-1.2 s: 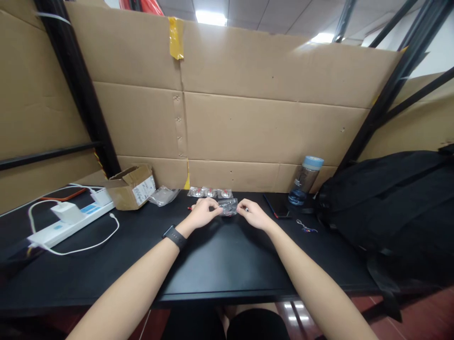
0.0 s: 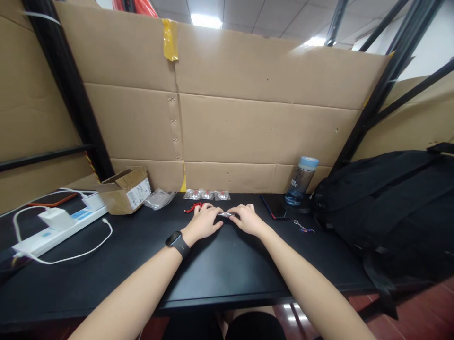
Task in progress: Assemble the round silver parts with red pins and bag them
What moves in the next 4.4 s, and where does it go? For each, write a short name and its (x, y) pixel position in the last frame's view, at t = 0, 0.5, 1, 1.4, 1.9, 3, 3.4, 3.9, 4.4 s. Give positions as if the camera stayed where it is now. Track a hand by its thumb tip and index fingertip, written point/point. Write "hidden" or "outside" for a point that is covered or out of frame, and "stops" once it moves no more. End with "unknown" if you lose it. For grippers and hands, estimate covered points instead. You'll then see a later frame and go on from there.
clear plastic bag with silver parts: (226, 214) (227, 209) (239, 197) stops
round silver disc: hidden hidden (245, 211) (245, 211) (246, 210) (240, 207) (224, 206) stops
left hand: (222, 223)/(224, 215) (221, 212)/(220, 209) (211, 209)/(215, 203) (194, 206)/(198, 206) (205, 212)/(208, 210) (221, 211)/(221, 209) (220, 208)/(221, 209) stops
right hand: (230, 216)/(226, 214) (231, 214)/(230, 209) (247, 199)/(246, 196) (240, 196)/(241, 191) (246, 215)/(242, 209) (239, 213)/(233, 202) (225, 216)/(222, 201) (223, 214)/(224, 199) (225, 207)/(224, 211)

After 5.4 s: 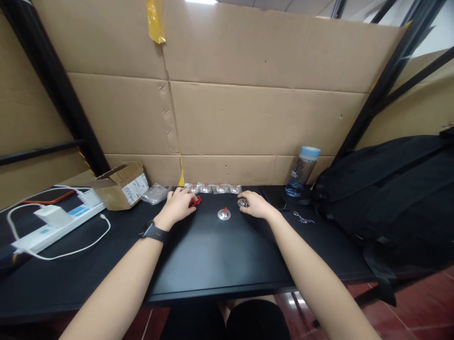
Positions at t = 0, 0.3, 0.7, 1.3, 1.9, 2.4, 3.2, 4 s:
round silver disc: (243, 202) (243, 202) (243, 202) (230, 197) (218, 198) (219, 199) (221, 199) (213, 207)
small red pin: hidden hidden (199, 199) (218, 199) (214, 198) (217, 199) (220, 199) (213, 205)
left hand: (193, 207)/(196, 202) (198, 205)/(198, 203) (197, 202)/(197, 203) (218, 199)/(219, 198) (217, 198)/(219, 199) (216, 199)/(218, 200) (219, 201)/(219, 202) (217, 204)/(218, 206)
right hand: (242, 209)/(238, 198) (241, 208)/(238, 199) (242, 209)/(239, 202) (227, 203)/(226, 192) (218, 207)/(219, 193) (217, 208)/(220, 196) (222, 199)/(223, 206) (224, 211)/(223, 204)

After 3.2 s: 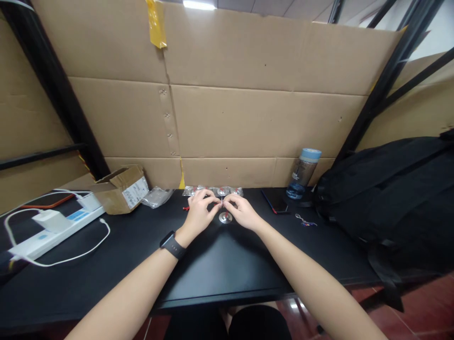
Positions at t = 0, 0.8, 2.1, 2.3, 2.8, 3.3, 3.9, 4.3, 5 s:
round silver disc: (226, 218) (224, 218) (225, 204) (225, 205) (222, 208) (226, 206) (244, 192) (247, 202) (235, 219)
round silver disc: (222, 202) (214, 210) (221, 204) (222, 205) (221, 208) (225, 206) (242, 192) (245, 202) (233, 220)
small red pin: (226, 215) hidden hidden hidden (223, 211) (223, 210) (238, 205) (246, 202) hidden
small red pin: (221, 202) (214, 208) (218, 203) (220, 205) (221, 205) (222, 204) (236, 202) (245, 200) hidden
small clear plastic bag: hidden hidden hidden hidden hidden (161, 195) (191, 183) (226, 209) (227, 212)
left hand: (220, 204)/(221, 205) (218, 207)/(219, 209) (220, 205)/(220, 205) (221, 205)/(221, 206) (220, 206)/(221, 209) (161, 193)/(157, 193) (200, 191)/(200, 192) (233, 232)/(238, 222) (232, 242)/(239, 232)
right hand: (224, 202)/(224, 209) (225, 214)/(224, 207) (224, 202)/(225, 204) (224, 203)/(225, 203) (224, 208)/(222, 200) (228, 206)/(226, 198) (240, 191)/(239, 183) (244, 210)/(241, 205) (240, 226)/(238, 219)

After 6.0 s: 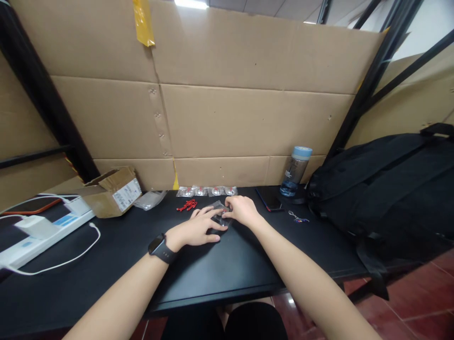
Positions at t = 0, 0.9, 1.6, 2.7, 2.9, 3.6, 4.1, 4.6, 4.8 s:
round silver disc: (225, 212) hidden hidden hidden hidden (218, 201) hidden hidden hidden
round silver disc: (223, 212) hidden hidden hidden hidden (217, 201) hidden hidden hidden
small clear plastic bag: (220, 212) (219, 217) (216, 209) (220, 215) (216, 212) (218, 202) (223, 198) (231, 193) (232, 191)
left hand: (217, 240)/(229, 230) (205, 232)/(219, 233) (211, 213)/(210, 215) (211, 212)/(217, 216) (216, 217)/(216, 212) (212, 206)/(212, 203) (216, 207)/(220, 202) (198, 197)/(199, 201) (195, 193)/(196, 196)
right hand: (222, 216)/(227, 208) (220, 213)/(221, 205) (222, 210)/(222, 211) (226, 220)/(217, 214) (221, 210)/(216, 210) (220, 208)/(220, 196) (221, 204)/(224, 193) (232, 199)/(230, 193) (238, 199)/(234, 195)

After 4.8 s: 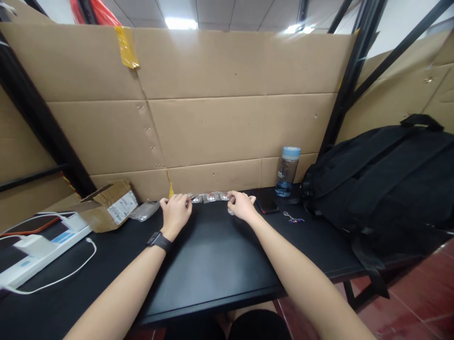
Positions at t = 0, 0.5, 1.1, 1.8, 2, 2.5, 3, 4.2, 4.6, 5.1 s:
round silver disc: hidden (232, 208) (229, 212) (224, 209) (214, 204) (204, 206) (204, 207) (206, 217) (211, 230) (211, 230)
small red pin: hidden hidden hidden (193, 213) (200, 209) (199, 206) (199, 207) (205, 217) (209, 229) (209, 229)
left hand: (188, 201)/(190, 204) (196, 201)/(197, 199) (189, 216)/(191, 216) (194, 213)/(195, 216) (204, 210)/(203, 210) (204, 207)/(207, 208) (203, 208)/(206, 208) (200, 207)/(205, 202) (199, 215)/(205, 213) (185, 217)/(184, 217)
right hand: (231, 204)/(228, 200) (229, 215)/(228, 207) (230, 221)/(224, 213) (226, 217)/(221, 208) (216, 213)/(213, 201) (206, 216)/(206, 201) (205, 216)/(206, 201) (211, 214)/(213, 218) (214, 215)/(216, 221) (229, 221)/(224, 213)

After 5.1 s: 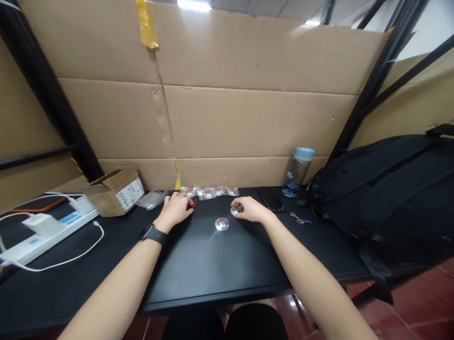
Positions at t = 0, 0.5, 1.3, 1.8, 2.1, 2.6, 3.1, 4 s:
round silver disc: (237, 208) (237, 205) (219, 202) (218, 201) (218, 202) (220, 202) (219, 207) (218, 212)
small red pin: (194, 204) (209, 207) (215, 203) (213, 202) (214, 202) (218, 202) (221, 203) (222, 209)
left hand: (192, 209)/(192, 208) (204, 207)/(204, 208) (218, 206)/(218, 206) (216, 203)/(218, 203) (215, 204)/(217, 205) (218, 205)/(218, 207) (220, 212)/(224, 202) (220, 211)/(223, 207)
right hand: (237, 216)/(232, 208) (236, 213)/(233, 205) (219, 212)/(219, 197) (217, 212)/(217, 197) (215, 212)/(218, 198) (221, 206)/(222, 209) stops

